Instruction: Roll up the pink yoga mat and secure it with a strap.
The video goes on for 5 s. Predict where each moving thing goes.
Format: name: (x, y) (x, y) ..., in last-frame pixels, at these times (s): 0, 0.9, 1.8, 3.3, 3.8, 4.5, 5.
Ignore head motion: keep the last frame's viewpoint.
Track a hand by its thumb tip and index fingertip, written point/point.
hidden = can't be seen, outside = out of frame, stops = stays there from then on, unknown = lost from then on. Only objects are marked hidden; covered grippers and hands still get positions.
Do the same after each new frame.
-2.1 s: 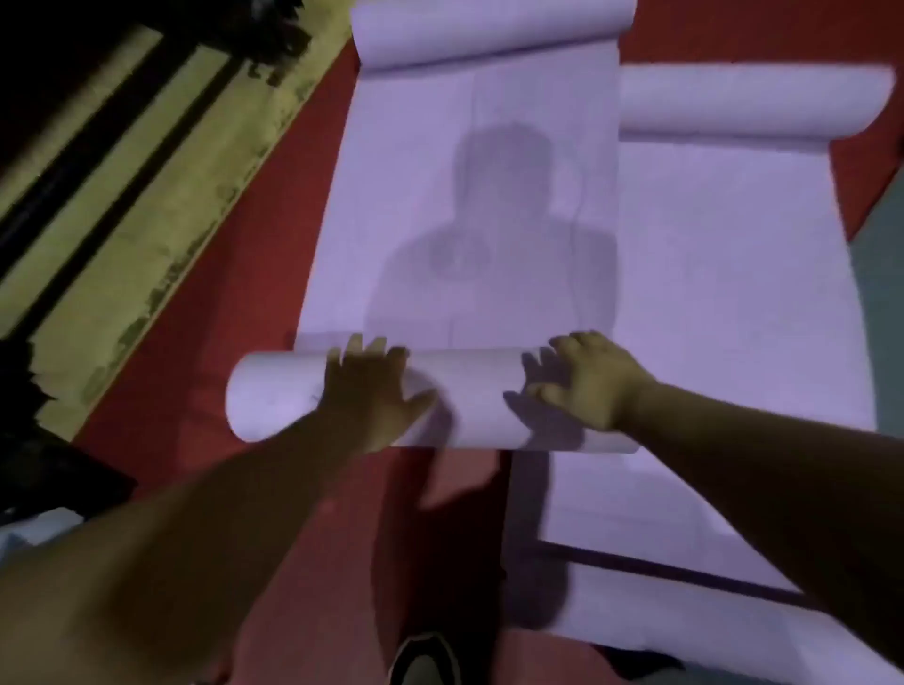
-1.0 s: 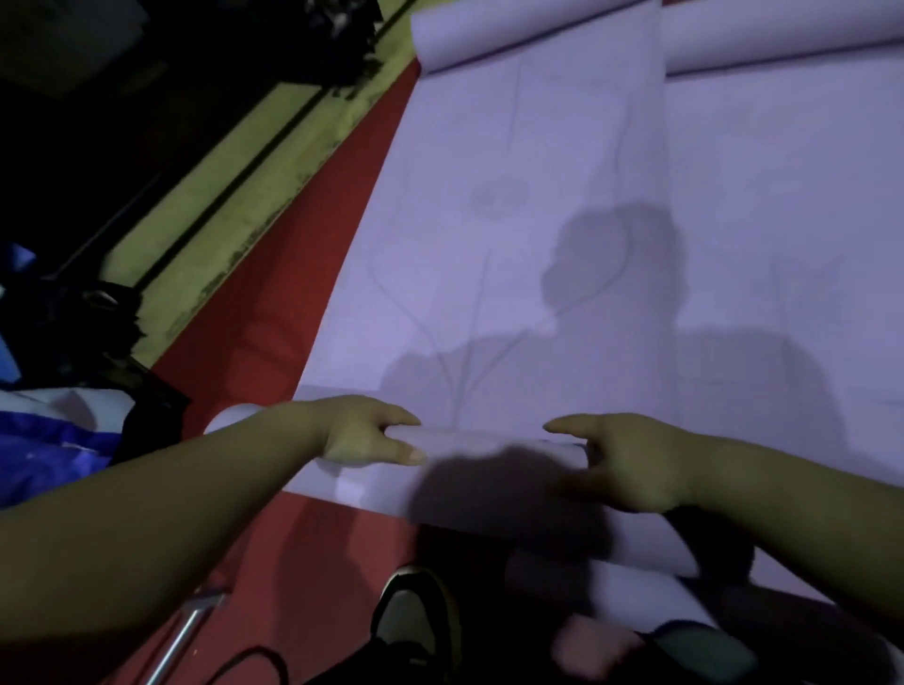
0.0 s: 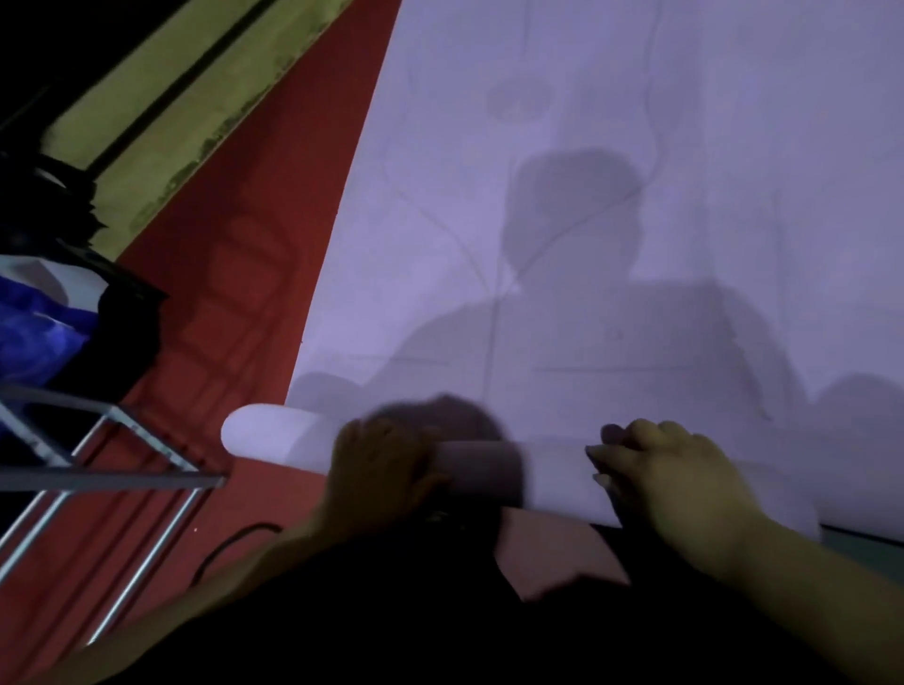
pink yoga mat: (516, 247) (507, 263) (511, 271) (516, 256) (518, 249) (515, 237) (513, 234)
left hand: (445, 473)/(430, 447) (429, 486)/(440, 446) (446, 477)/(449, 436) (443, 460)/(451, 426) (442, 458)/(438, 414) (446, 454)/(454, 410) (451, 429)/(460, 381)
right hand: (606, 484)/(604, 470) (589, 491)/(566, 447) (598, 495)/(587, 470) (577, 473)/(556, 430) (580, 472)/(557, 428) (563, 469)/(556, 427) (558, 449)/(540, 389)

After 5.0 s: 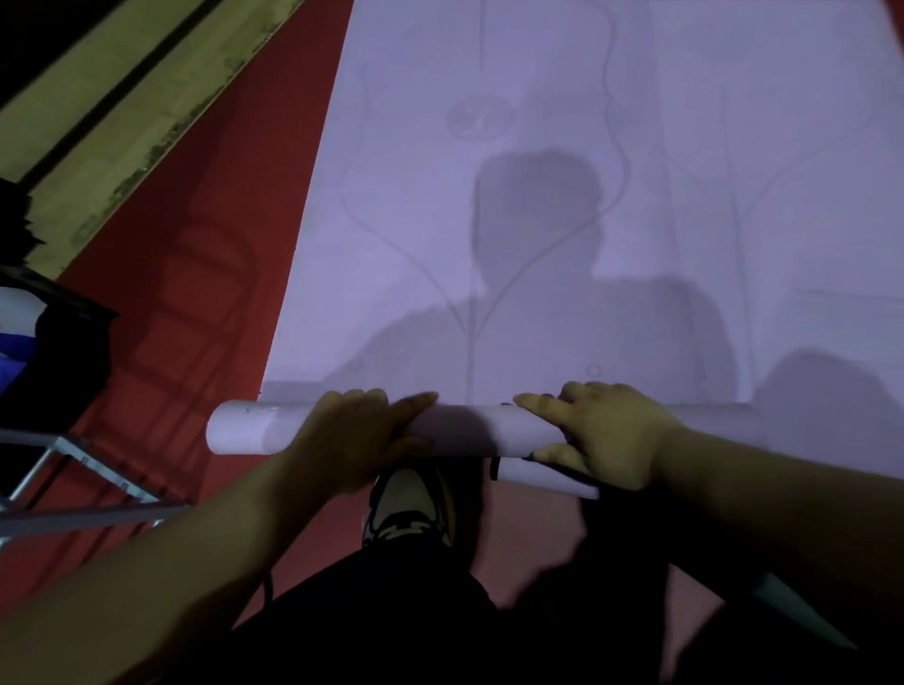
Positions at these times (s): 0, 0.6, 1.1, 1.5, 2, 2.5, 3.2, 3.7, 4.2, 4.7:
pink yoga mat: (480, 233) (501, 282) (502, 279) (503, 277) (503, 271) (503, 270) (500, 260) (500, 254) (496, 248) (492, 248)
left hand: (428, 437)/(435, 386) (472, 534)/(485, 476) (465, 522)/(464, 475) (465, 514)/(479, 458) (461, 501)/(457, 448) (456, 496)/(435, 449) (456, 465)/(444, 415) (450, 448)/(446, 393) (445, 453)/(436, 399) (447, 421)/(447, 377)
right hand: (538, 450)/(516, 389) (596, 554)/(570, 487) (584, 543)/(556, 474) (580, 536)/(563, 465) (579, 508)/(563, 447) (572, 499)/(553, 439) (564, 479)/(551, 422) (564, 471)/(560, 416) (559, 448)/(543, 395) (548, 447)/(550, 400)

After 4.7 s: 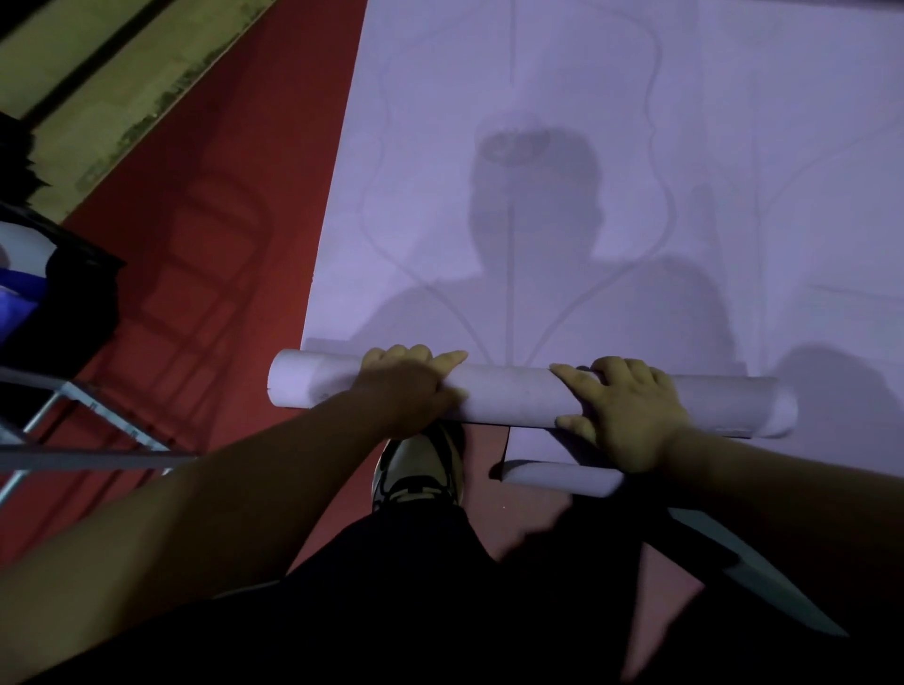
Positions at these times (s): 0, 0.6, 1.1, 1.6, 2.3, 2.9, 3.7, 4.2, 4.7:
pink yoga mat: (518, 219) (510, 215) (514, 210) (516, 200) (521, 196) (530, 204) (508, 257) (508, 251) (511, 242)
left hand: (461, 389)/(463, 347) (466, 400)/(456, 355) (468, 386)/(472, 330) (466, 371)/(468, 319) (477, 370)/(468, 306) (470, 366)/(466, 310) (470, 448)/(461, 417) (476, 454)/(471, 403) (477, 473)/(459, 413)
right hand: (562, 419)/(563, 376) (553, 406)/(555, 357) (551, 390)/(546, 338) (552, 396)/(557, 342) (560, 381)/(574, 328) (596, 374)/(581, 309) (564, 493)/(546, 426) (559, 471)/(557, 424) (551, 466)/(544, 407)

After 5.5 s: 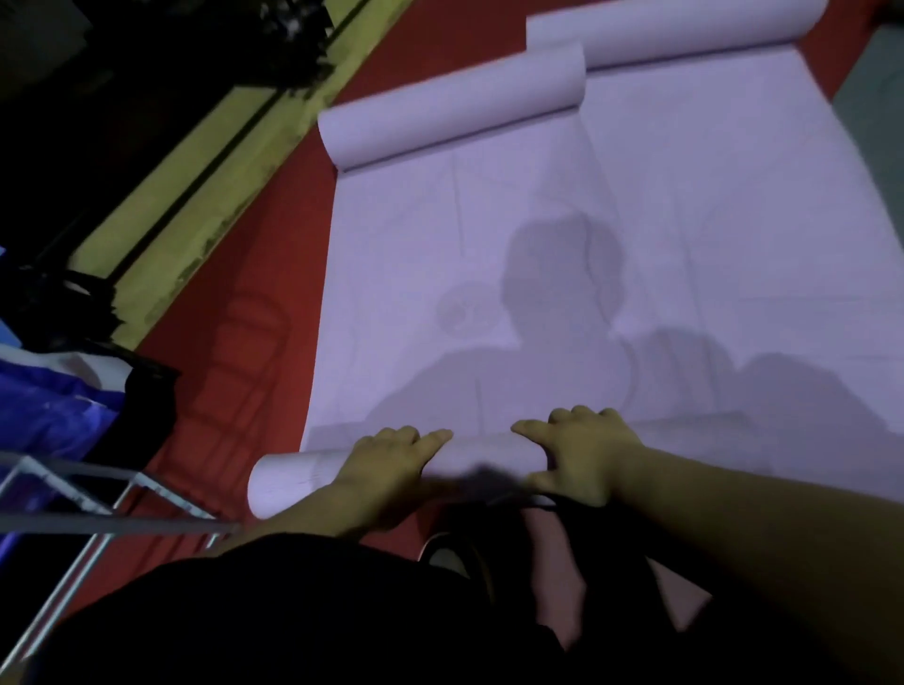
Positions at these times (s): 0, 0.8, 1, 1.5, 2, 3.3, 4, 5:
pink yoga mat: (469, 297) (463, 312) (463, 310) (462, 300) (465, 296) (461, 271) (458, 252) (452, 248)
left hand: (455, 482)/(446, 428) (461, 451)/(460, 425) (461, 456)/(455, 425) (463, 444)/(460, 409) (458, 456)/(441, 416) (444, 400)/(433, 366) (434, 377)/(429, 343) (438, 379)/(425, 335)
right hand: (519, 479)/(516, 421) (514, 469)/(511, 421) (514, 468)/(511, 423) (517, 461)/(518, 412) (517, 438)/(516, 397) (533, 407)/(545, 372) (532, 386)/(543, 350) (527, 369)/(527, 322)

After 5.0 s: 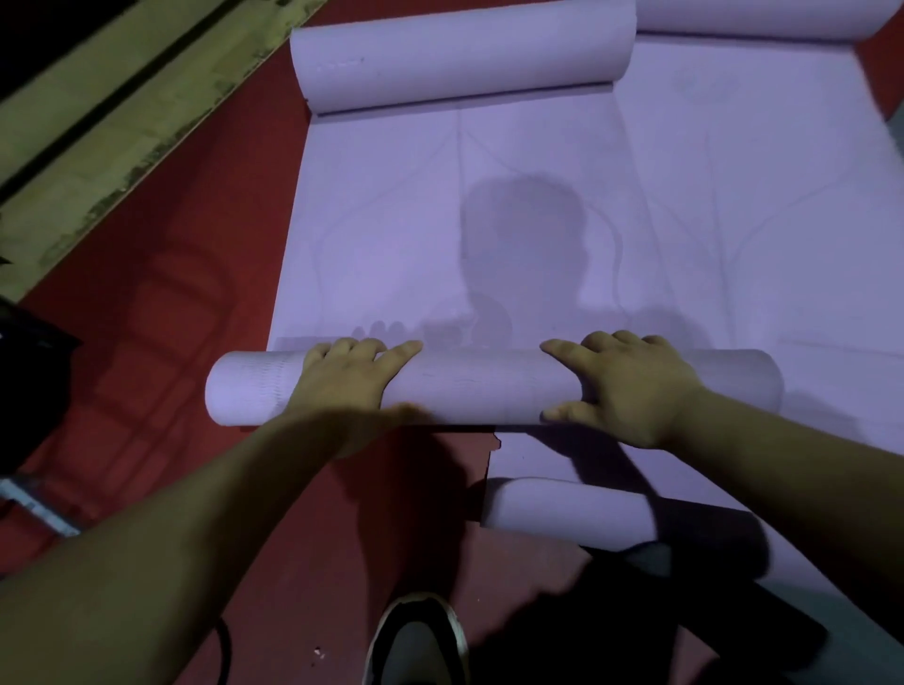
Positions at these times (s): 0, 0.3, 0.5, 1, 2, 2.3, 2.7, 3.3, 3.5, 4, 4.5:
pink yoga mat: (466, 233) (470, 320) (469, 354) (465, 336) (466, 317) (466, 312) (468, 310) (465, 298) (465, 296) (465, 288) (463, 282)
left hand: (428, 404)/(413, 339) (421, 539)/(419, 454) (429, 585)/(416, 506) (437, 545)/(426, 474) (449, 504)/(434, 446) (452, 482)/(446, 438) (449, 513)/(426, 448) (448, 464)/(437, 412) (449, 456)/(442, 406) (453, 470)/(437, 410) (455, 438)/(447, 377)
right hand: (546, 408)/(546, 341) (570, 544)/(554, 448) (563, 601)/(546, 506) (553, 558)/(545, 485) (538, 497)/(530, 457) (533, 534)/(536, 463) (530, 506)/(527, 439) (527, 509)/(521, 438) (528, 496)/(520, 428) (526, 456)/(512, 389) (525, 462)/(528, 396)

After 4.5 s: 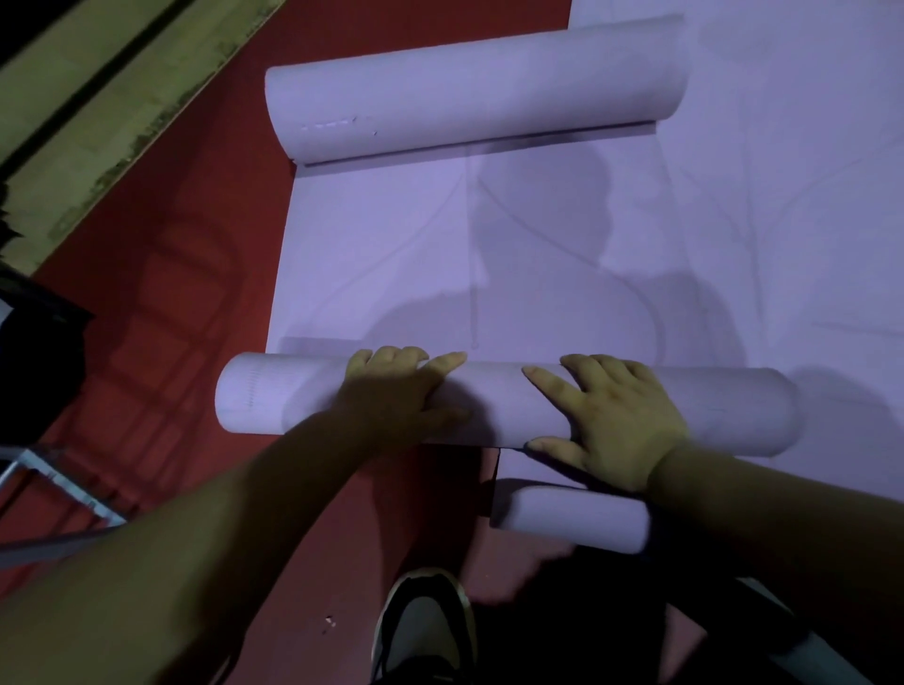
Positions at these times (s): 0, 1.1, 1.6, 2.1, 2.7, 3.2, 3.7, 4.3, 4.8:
pink yoga mat: (475, 254) (479, 238) (482, 228) (481, 223) (482, 218) (485, 237) (481, 369) (478, 343) (475, 329)
left hand: (464, 416)/(457, 354) (467, 378)/(444, 319) (464, 378)/(446, 314) (463, 372)/(441, 305) (461, 375)/(443, 287) (446, 383)/(445, 301) (453, 523)/(454, 445) (462, 475)/(467, 404) (460, 458)/(449, 399)
right hand: (536, 441)/(540, 373) (542, 402)/(546, 338) (548, 387)/(548, 319) (542, 397)/(549, 330) (543, 390)/(542, 299) (548, 397)/(533, 309) (559, 514)/(533, 432) (546, 489)/(536, 418) (542, 449)/(538, 395)

